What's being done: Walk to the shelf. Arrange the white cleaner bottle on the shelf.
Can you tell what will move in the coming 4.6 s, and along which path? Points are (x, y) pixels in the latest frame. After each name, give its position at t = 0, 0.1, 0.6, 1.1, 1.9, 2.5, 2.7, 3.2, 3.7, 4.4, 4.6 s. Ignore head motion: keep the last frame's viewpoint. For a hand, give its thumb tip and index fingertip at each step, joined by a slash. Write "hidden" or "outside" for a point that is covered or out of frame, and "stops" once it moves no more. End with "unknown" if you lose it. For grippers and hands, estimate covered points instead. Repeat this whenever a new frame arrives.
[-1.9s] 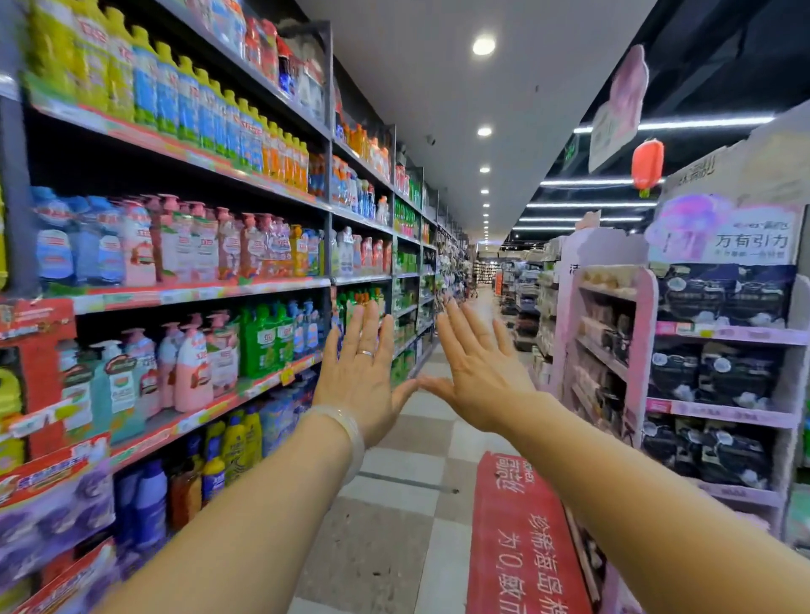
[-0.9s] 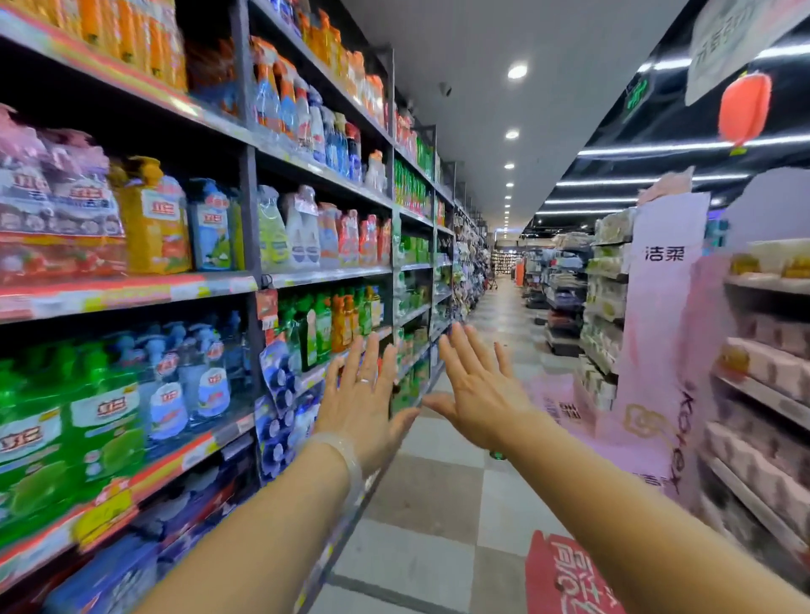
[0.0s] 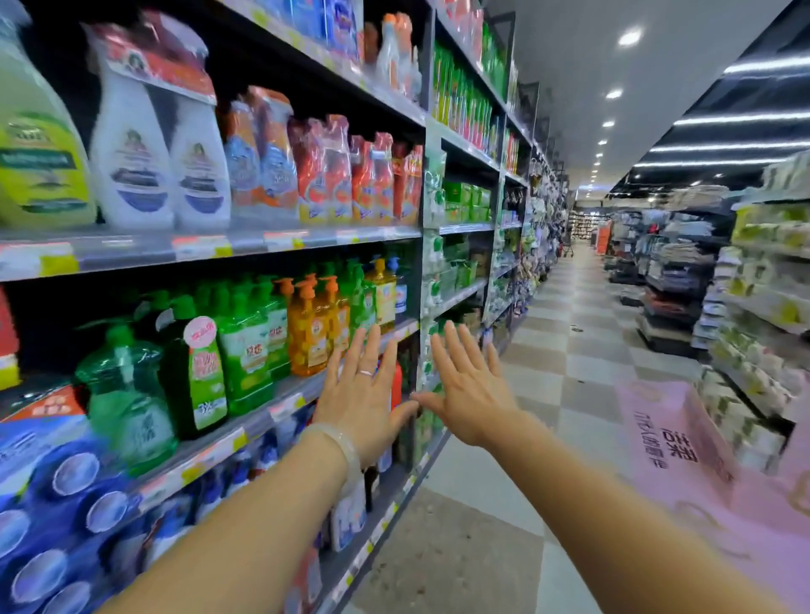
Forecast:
white cleaner two-pack: hidden hidden (264, 481) (264, 481) (264, 481) (264, 481) (264, 481) (265, 480) (269, 480) (290, 475) (290, 475)
left hand: (421, 391)/(394, 328) (422, 386)/(397, 333) (406, 393)/(379, 369) (367, 436)/(331, 428) (324, 469)/(302, 454) (302, 498)/(281, 482) (294, 497)/(265, 494) (286, 501)/(258, 500) (296, 498)/(268, 490) (258, 463)/(237, 439) (244, 462)/(232, 434)
right hand: (411, 385)/(435, 327) (410, 376)/(428, 325) (396, 390)/(387, 362) (370, 415)/(339, 409) (313, 465)/(312, 431) (297, 481)/(305, 444) (295, 479)/(304, 453) (296, 476)/(306, 457) (299, 466)/(304, 446) (272, 447)/(262, 428) (268, 443)/(259, 424)

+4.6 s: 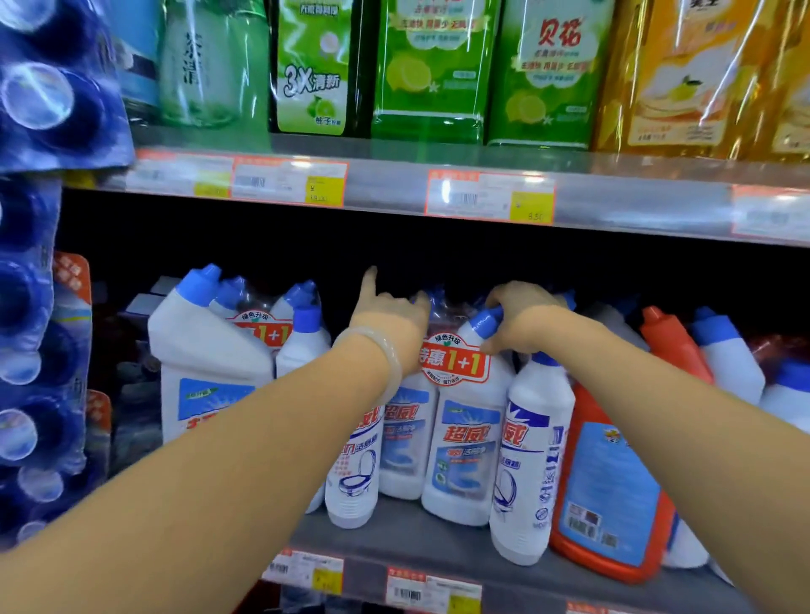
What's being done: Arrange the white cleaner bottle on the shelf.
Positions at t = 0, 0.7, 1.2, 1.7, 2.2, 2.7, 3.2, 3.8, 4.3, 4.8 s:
slim white bottle with blue cap: (530, 453) (530, 453) (536, 452) (479, 438) (412, 422) (414, 420) (411, 413) (392, 410) stops
slim white bottle with blue cap: (356, 449) (356, 449) (357, 413) (346, 413) stops
white angled-neck cleaner bottle: (209, 377) (209, 377) (209, 377) (209, 377) (209, 377) (222, 401) (208, 391) (228, 425) (468, 435) (507, 436)
orange angled-neck cleaner bottle: (623, 462) (623, 462) (623, 462) (623, 462) (623, 462) (623, 462) (623, 462) (623, 462) (623, 462) (619, 445)
left hand: (415, 343)/(421, 282) (411, 359)/(399, 296) (399, 470)/(319, 408) (354, 476)/(275, 432) (253, 436)/(154, 405) (242, 431)/(225, 407) (232, 418)/(206, 389) (247, 464)/(245, 421) (491, 479)/(478, 441) (524, 476)/(513, 437)
right hand: (476, 346)/(486, 308) (488, 337)/(488, 305) (484, 471)/(554, 410) (442, 479)/(491, 444) (360, 491)/(452, 419) (344, 500)/(427, 428) (346, 490)/(419, 426) (357, 463)/(418, 423) (477, 503)/(492, 453) (602, 494)/(658, 462)

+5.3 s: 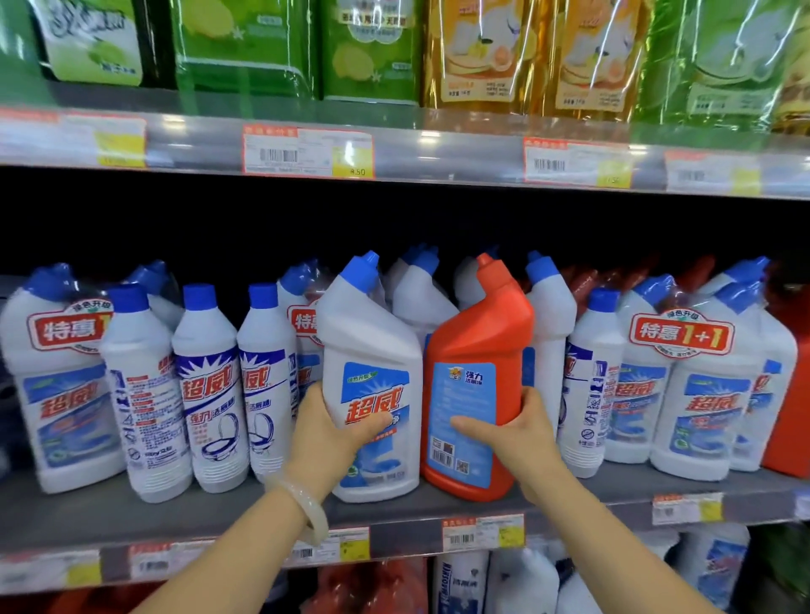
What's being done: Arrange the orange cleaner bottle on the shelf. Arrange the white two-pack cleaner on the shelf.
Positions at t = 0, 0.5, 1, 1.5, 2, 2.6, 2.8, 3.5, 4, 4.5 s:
orange angled-neck cleaner bottle: (476, 384) (501, 360) (485, 374) (477, 379) (478, 378) (459, 377) stops
white cleaner two-pack: (677, 380) (677, 380) (677, 380) (677, 380) (677, 380) (677, 380) (677, 380) (676, 377) (766, 353) (713, 416)
left hand: (387, 416)/(357, 385) (493, 487)/(429, 380) (528, 470)/(486, 397) (496, 470)/(468, 413) (453, 462)/(446, 395) (516, 461)/(515, 415) (642, 463)/(619, 394) (667, 445)/(637, 381) (703, 422)/(647, 375) (666, 478)/(623, 438)
right hand: (452, 426)/(494, 394) (470, 408)/(511, 371) (486, 416)/(501, 396) (489, 466)/(490, 439) (465, 438)/(503, 403) (551, 419)/(578, 395) (689, 389)/(765, 378) (682, 390)/(700, 367) (775, 362)/(776, 346) (740, 423)/(719, 397)

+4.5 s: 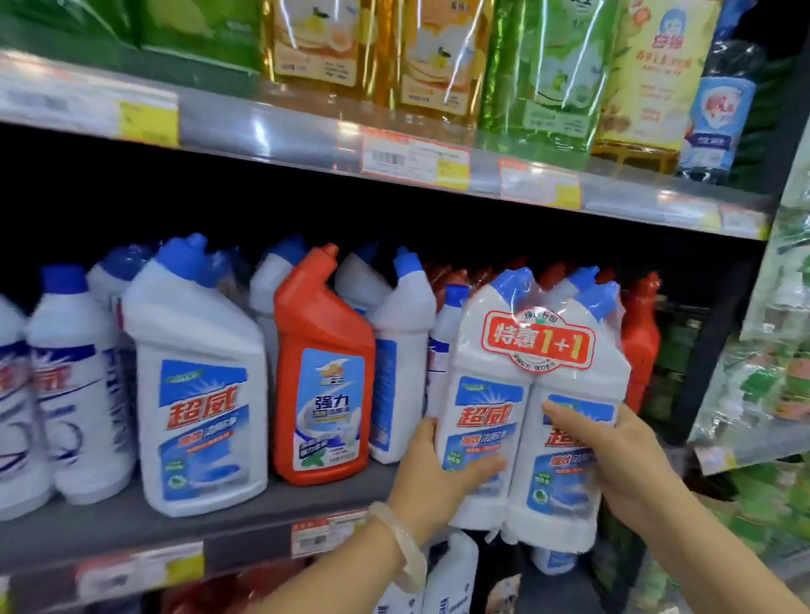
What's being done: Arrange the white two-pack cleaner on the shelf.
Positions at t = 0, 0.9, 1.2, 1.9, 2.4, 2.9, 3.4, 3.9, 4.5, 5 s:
white cleaner two-pack: (532, 408) outside outside outside outside outside outside outside outside outside
left hand: (496, 466)/(467, 430) outside outside outside outside outside outside outside outside outside
right hand: (547, 414)/(542, 390) outside outside outside outside outside outside outside outside outside

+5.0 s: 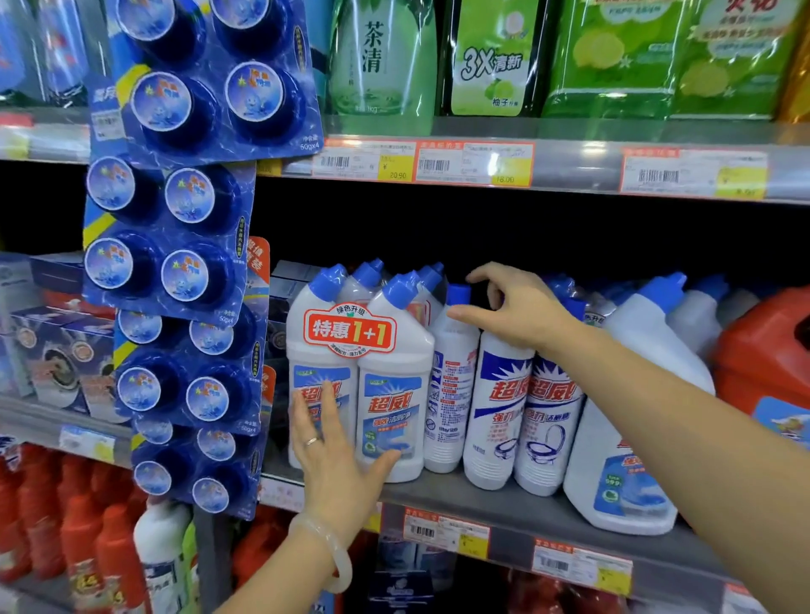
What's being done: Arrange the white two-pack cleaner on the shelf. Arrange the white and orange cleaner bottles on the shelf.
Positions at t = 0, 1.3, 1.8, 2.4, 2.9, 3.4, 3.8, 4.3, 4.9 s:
slim white bottle with blue cap: hidden outside outside outside (658, 402) (488, 399) (461, 392) (455, 408) (455, 408)
orange angled-neck cleaner bottle: (767, 380) (767, 380) (767, 380) (767, 380) (767, 380) (767, 380) (767, 380) (775, 422) (765, 425)
white cleaner two-pack: (358, 373) (409, 388) (409, 388) (409, 388) (409, 388) (409, 388) (409, 388) (409, 388) hidden
left hand: (399, 446)/(326, 378) (772, 572)/(737, 466) outside outside (714, 503)/(652, 420) (524, 453)/(482, 398) (511, 461)/(451, 413) outside/(752, 423) outside/(696, 429)
right hand: (450, 305)/(465, 274) (735, 540)/(747, 498) outside outside (644, 479)/(659, 414) (599, 492)/(599, 441) (593, 509)/(590, 460) (782, 441)/outside (768, 460)/outside

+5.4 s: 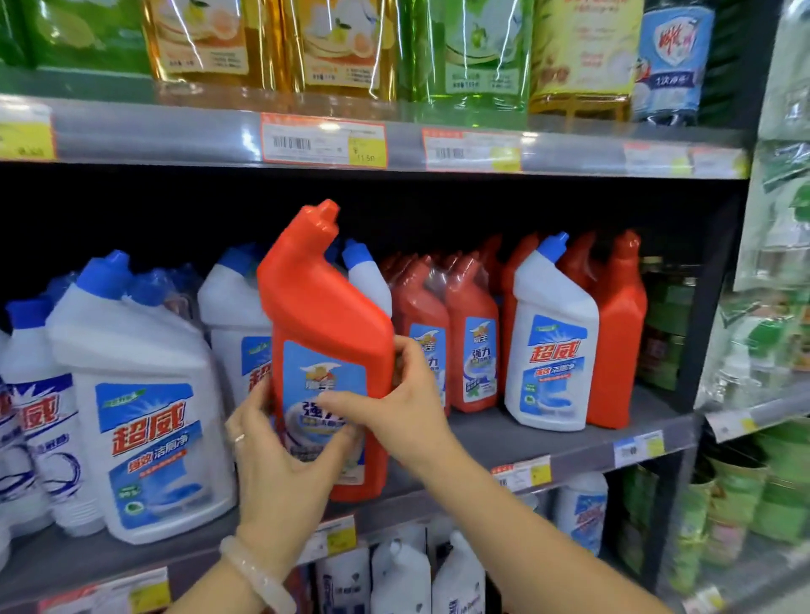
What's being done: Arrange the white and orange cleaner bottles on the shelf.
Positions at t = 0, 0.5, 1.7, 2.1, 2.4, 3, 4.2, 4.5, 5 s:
orange angled-neck cleaner bottle: (329, 354) (483, 346) (467, 346) (479, 341) (480, 341) (469, 336) stops
white angled-neck cleaner bottle: (552, 337) (552, 337) (548, 344) (548, 341) (572, 309) (378, 371) (291, 378) (287, 377) (286, 373)
white angled-neck cleaner bottle: (370, 285) (370, 285) (370, 285) (370, 285) (370, 285) hidden (377, 363) (373, 366) (387, 360)
left hand: (361, 430)/(283, 369) (518, 401)/(467, 350) (491, 391)/(431, 355) (487, 416)/(448, 371) (509, 387)/(459, 345) (412, 435)/(361, 365) (321, 436)/(243, 386) (307, 438)/(238, 388) (368, 460)/(313, 372)
right hand: (320, 409)/(365, 354) (493, 385)/(503, 342) (539, 340)/(566, 310) (534, 332)/(558, 316) (564, 303)/(592, 274) (376, 375)/(389, 332) (385, 383)/(389, 310) (344, 358)/(363, 287) (373, 385)/(397, 291)

